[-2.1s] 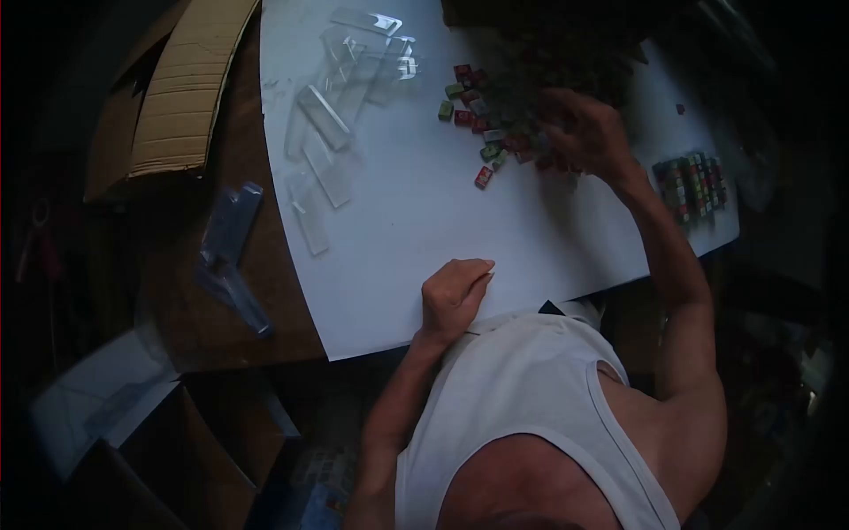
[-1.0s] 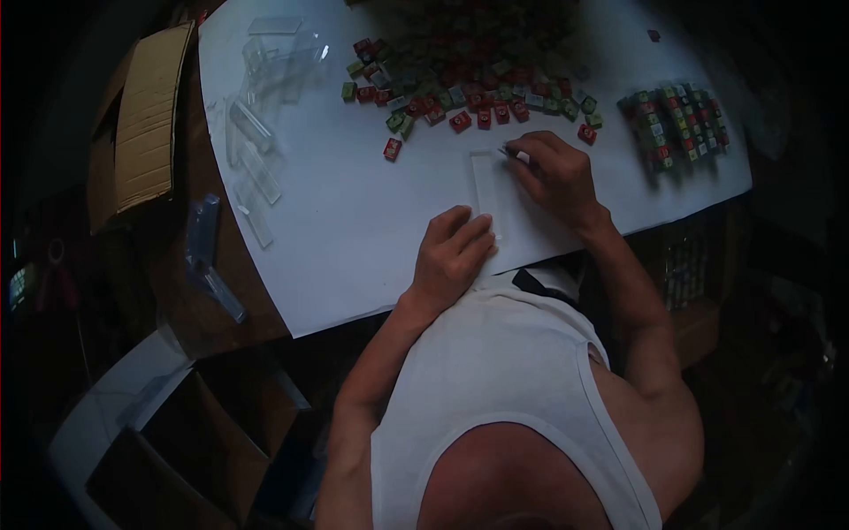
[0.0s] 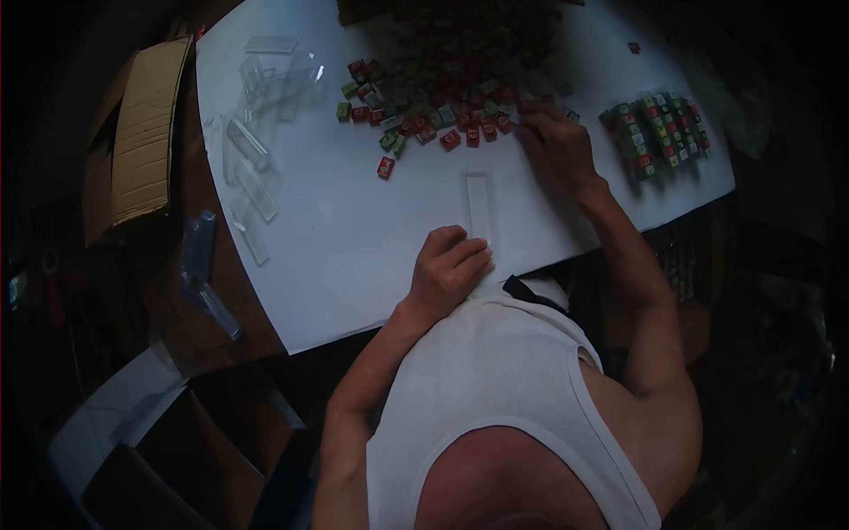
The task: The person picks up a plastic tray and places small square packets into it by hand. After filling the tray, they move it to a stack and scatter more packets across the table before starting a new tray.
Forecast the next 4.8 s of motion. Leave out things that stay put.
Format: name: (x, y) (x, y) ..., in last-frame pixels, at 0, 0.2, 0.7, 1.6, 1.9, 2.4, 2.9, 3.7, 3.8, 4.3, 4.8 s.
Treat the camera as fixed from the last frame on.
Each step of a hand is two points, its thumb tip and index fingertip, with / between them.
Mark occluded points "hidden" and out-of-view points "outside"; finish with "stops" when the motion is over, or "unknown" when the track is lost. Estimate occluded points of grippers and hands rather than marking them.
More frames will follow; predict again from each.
gray square packet: (517, 118) (520, 130) (465, 172) (469, 172) (466, 167) (469, 166) (470, 167) (463, 170) stops
red square packet: (504, 126) (504, 126) (504, 126) (470, 189) (468, 182) (469, 179) (473, 181) (466, 185) stops
red square packet: (490, 132) (490, 132) (490, 132) hidden hidden (479, 187) (482, 221) (484, 224) (484, 225) (485, 227) hidden
green square packet: hidden hidden (540, 131) (540, 131) (540, 131) (540, 131) (541, 134) (475, 201) (474, 200) stops
left hand: (485, 262)/(485, 253) (484, 262)/(484, 253) (484, 258)/(485, 249) (483, 257)/(483, 245) (479, 252)/(482, 242) (478, 252)/(481, 242) (481, 252)/(484, 246) (483, 252)/(485, 236) (483, 252)/(485, 237) (483, 252)/(484, 240) (480, 253)/(482, 243)
right hand: (523, 129)/(524, 119) (522, 136)/(525, 128) (475, 176)/(479, 170) (480, 199)/(477, 192) (471, 173)/(474, 161) (489, 191)/(486, 179) (544, 139)/(538, 124) (480, 206)/(482, 197) (473, 201)/(475, 193) (545, 136)/(551, 129) (492, 221)/(485, 214)

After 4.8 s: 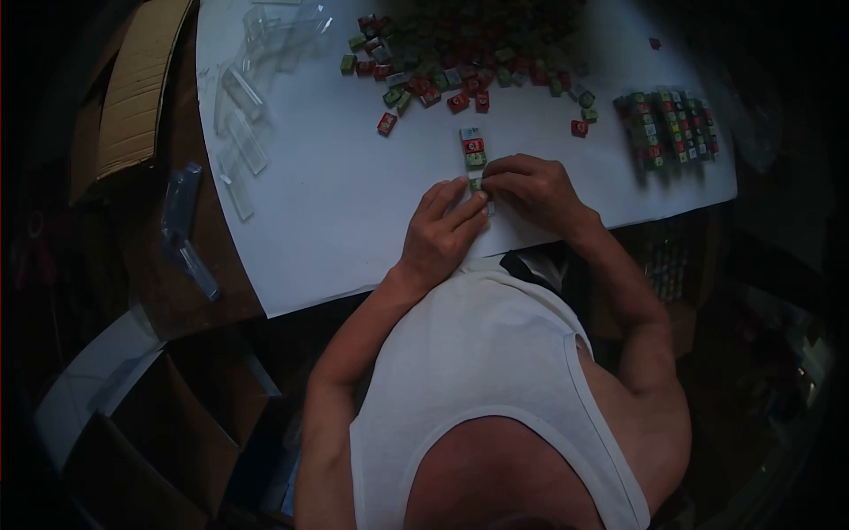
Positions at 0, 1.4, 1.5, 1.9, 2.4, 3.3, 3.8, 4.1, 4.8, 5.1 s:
clear plastic tray: (478, 171) (481, 175) (489, 174) (551, 184) (647, 129) (633, 133) stops
clear plastic tray: outside outside outside outside outside outside outside outside (451, 170) (439, 186)
gray square packet: (470, 134) (473, 138) (481, 138) (537, 155) hidden hidden hidden hidden hidden hidden
red square packet: (472, 146) (476, 150) (484, 151) (544, 166) hidden hidden hidden hidden hidden hidden
green square packet: (475, 160) (476, 163) (485, 165) (553, 178) hidden hidden hidden hidden hidden hidden
left hand: (479, 222)/(482, 212) (482, 228)/(481, 217) (483, 232)/(483, 224) (483, 237)/(493, 231) (483, 233)/(493, 228) (473, 237)/(478, 230) (441, 233)/(442, 222) (436, 233)/(437, 223) (428, 221)/(426, 212) (437, 226)/(440, 211)
right hand: (494, 190)/(488, 181) (488, 176)/(495, 163) (486, 177)/(500, 157) (557, 191)/(562, 185) (649, 137)/(657, 133) (478, 93)/(471, 60) outside outside (474, 200)/(459, 194) (479, 162)/(470, 145)

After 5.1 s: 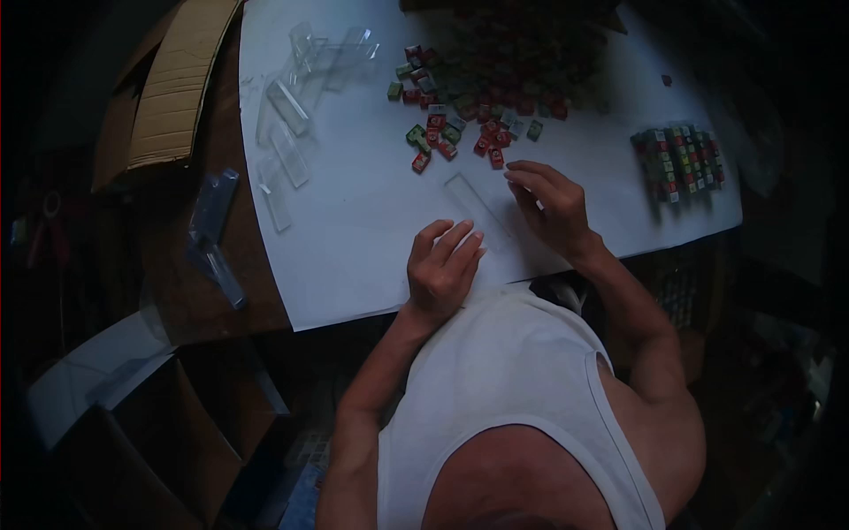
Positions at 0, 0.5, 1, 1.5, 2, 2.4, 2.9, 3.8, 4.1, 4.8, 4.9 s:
gray square packet: hidden hidden hidden (439, 110) (483, 216) hidden hidden hidden (488, 238) stops
red square packet: hidden hidden hidden hidden (496, 159) (483, 158) (467, 156) (476, 182) stops
red square packet: hidden hidden hidden hidden hidden hidden hidden (476, 135) (492, 183) (488, 223) (488, 225)
left hand: (473, 249)/(478, 235) (483, 252)/(497, 235) (493, 261)/(494, 251) (491, 253)/(490, 243) stops
right hand: (514, 192)/(508, 175) (526, 144)/(521, 134) (481, 180)/(482, 171) (468, 128)/(450, 118) (495, 221)/(494, 215) (472, 163)/(468, 151) (475, 165)/(472, 156) (492, 144)/(482, 131) (502, 192)/(498, 177) (494, 213)/(488, 204) (485, 169)/(479, 160)

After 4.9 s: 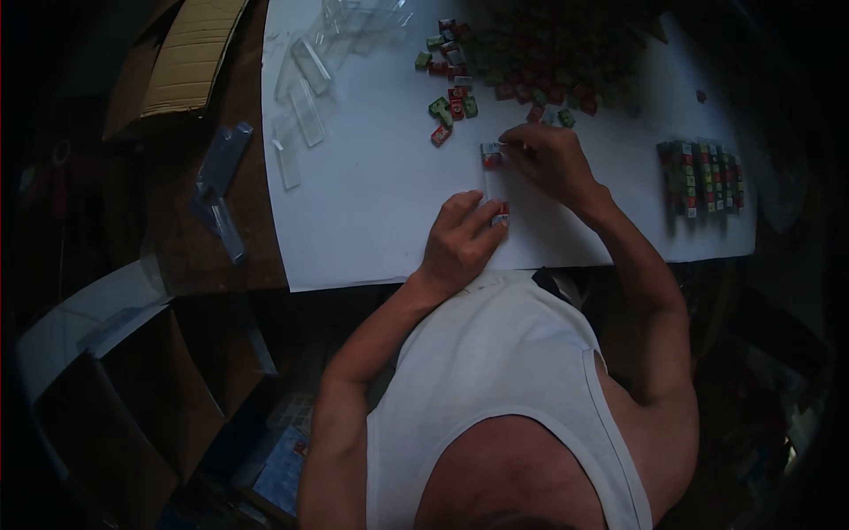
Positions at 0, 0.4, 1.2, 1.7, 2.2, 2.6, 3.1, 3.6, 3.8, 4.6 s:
clear plastic tray: (496, 185) (493, 185) (490, 185) (491, 184) (488, 185) (488, 185) (487, 183) (536, 206) (614, 194) (641, 190)
clear plastic tray: (306, 114) (306, 114) (306, 114) (306, 114) (306, 114) (306, 114) (306, 114) (306, 114) (306, 114) (297, 99)
gray square packet: (491, 148) (489, 149) (487, 148) (485, 147) (483, 148) (482, 149) (480, 148) (519, 182) (608, 167) (635, 159)
gray square packet: (500, 220) (500, 221) (499, 218) hidden hidden hidden hidden hidden hidden (646, 222)
red square packet: (492, 162) (492, 161) (488, 161) (488, 159) (487, 160) (486, 162) (484, 160) (529, 192) (558, 185) (638, 169)
red square packet: (501, 208) (501, 209) (499, 207) hidden hidden hidden hidden hidden hidden (645, 211)
green square packet: hidden (487, 106) (492, 171) (493, 171) (493, 172) (492, 172) (492, 171) (539, 171) (562, 172) (640, 180)
green square packet: (444, 118) (444, 118) (442, 115) (498, 184) (495, 190) (493, 194) hidden hidden hidden (643, 200)
green square packet: (438, 106) (438, 106) (438, 106) (438, 106) (438, 106) (475, 137) (485, 183) (547, 183) (573, 184) (641, 190)
left hand: (497, 232)/(502, 223) (496, 233)/(501, 223) (495, 231)/(499, 222) (496, 234)/(496, 218) (496, 238)/(498, 223) (495, 234)/(497, 217) (496, 235)/(498, 220) (501, 244)/(505, 238) (437, 198)/(437, 186) (326, 138)/(327, 129)
right hand: (506, 151)/(501, 141) (491, 117)/(487, 105) (447, 104)/(432, 97) (510, 191)/(507, 183) (468, 143)/(466, 134) (484, 139)/(485, 132) (496, 179)/(495, 173) (532, 210)/(537, 193) (604, 199)/(612, 184) (577, 191)/(578, 173)

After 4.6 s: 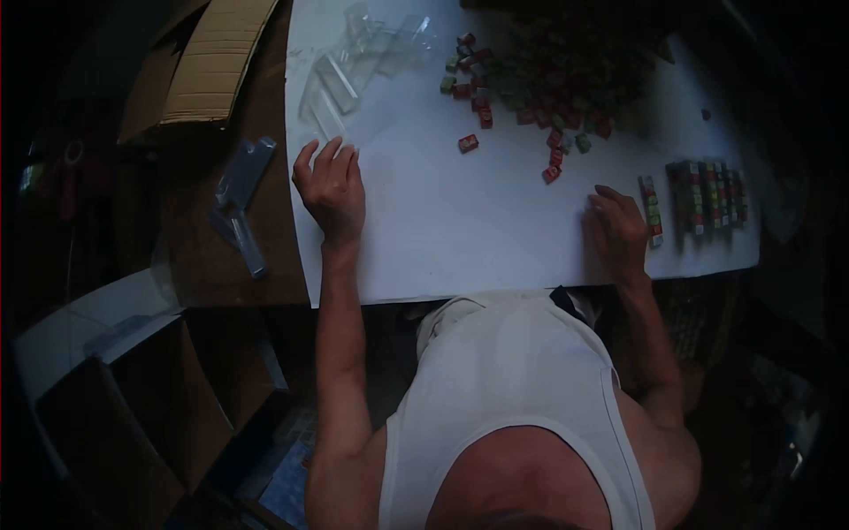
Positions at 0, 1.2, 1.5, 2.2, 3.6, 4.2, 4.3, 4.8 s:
clear plastic tray: (325, 117) (468, 200) (472, 201) (495, 203) (505, 202) stops
green square packet: (582, 142) (582, 142) (582, 142) (572, 139) (507, 170) stops
green square packet: hidden hidden hidden hidden (517, 199) (499, 225) (499, 227) (508, 236)
left hand: (353, 157)/(354, 148) (488, 256)/(488, 241) (491, 249)/(493, 239) (496, 251)/(500, 245) (498, 254)/(502, 246) (496, 255)/(501, 247) (495, 257)/(502, 247) (502, 253)/(506, 242)
right hand: (593, 212)/(594, 195) (554, 178)/(558, 162) (533, 200)/(535, 189) (571, 148)/(575, 139) (516, 205)/(521, 189) (514, 224)/(509, 215) (510, 229)/(503, 223) (550, 178)/(546, 167)

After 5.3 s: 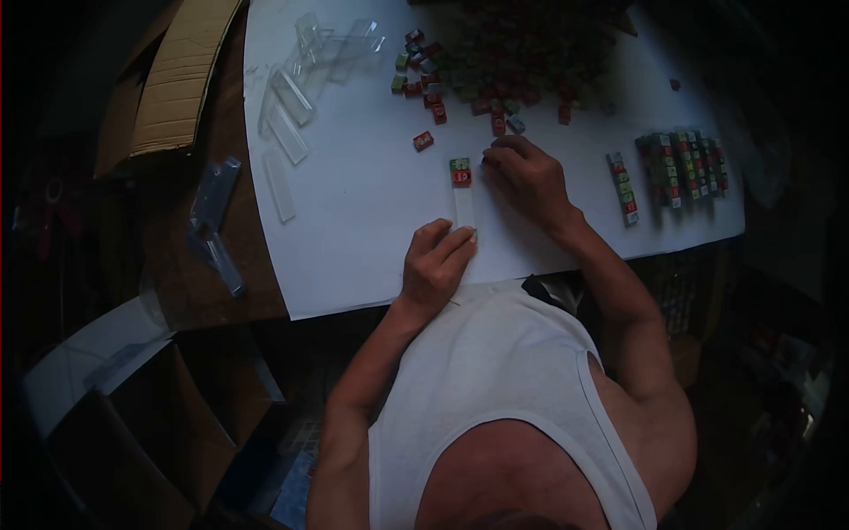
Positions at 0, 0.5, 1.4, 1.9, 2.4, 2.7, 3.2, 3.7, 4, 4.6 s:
clear plastic tray: (463, 200) (461, 199) (462, 195) (460, 194) (461, 195) (461, 194) (460, 195) (461, 196) (462, 195) (479, 188)
red square packet: (487, 159) (469, 221) (461, 220) (461, 218) (465, 222) (459, 223) (453, 222) (447, 221) (445, 221) hidden
green square packet: hidden hidden hidden (456, 186) (460, 187) (458, 186) (458, 186) (460, 186) (458, 183) (473, 182)
green square packet: hidden hidden hidden hidden hidden hidden (458, 207) (463, 206) (460, 208) (485, 200)
gray square packet: (516, 125) (516, 125) (516, 125) (516, 125) (516, 125) (516, 125) (516, 125) (482, 169) (459, 195) (479, 191)
left hand: (468, 248)/(471, 239) (466, 245)/(469, 240) (467, 243)/(469, 233) (465, 244)/(468, 231) (465, 242)/(467, 234) (465, 243)/(467, 234) (464, 243)/(465, 235) (465, 244)/(468, 233) (465, 243)/(468, 232) (479, 263)/(489, 255)
right hand: (487, 165)/(492, 159) (471, 221)/(468, 213) (476, 107)/(467, 97) (464, 184)/(464, 177) (522, 115)/(522, 104) (514, 111)/(515, 102) (474, 212)/(469, 205) (497, 171)/(496, 161) (471, 202)/(468, 195) (478, 192)/(487, 168)

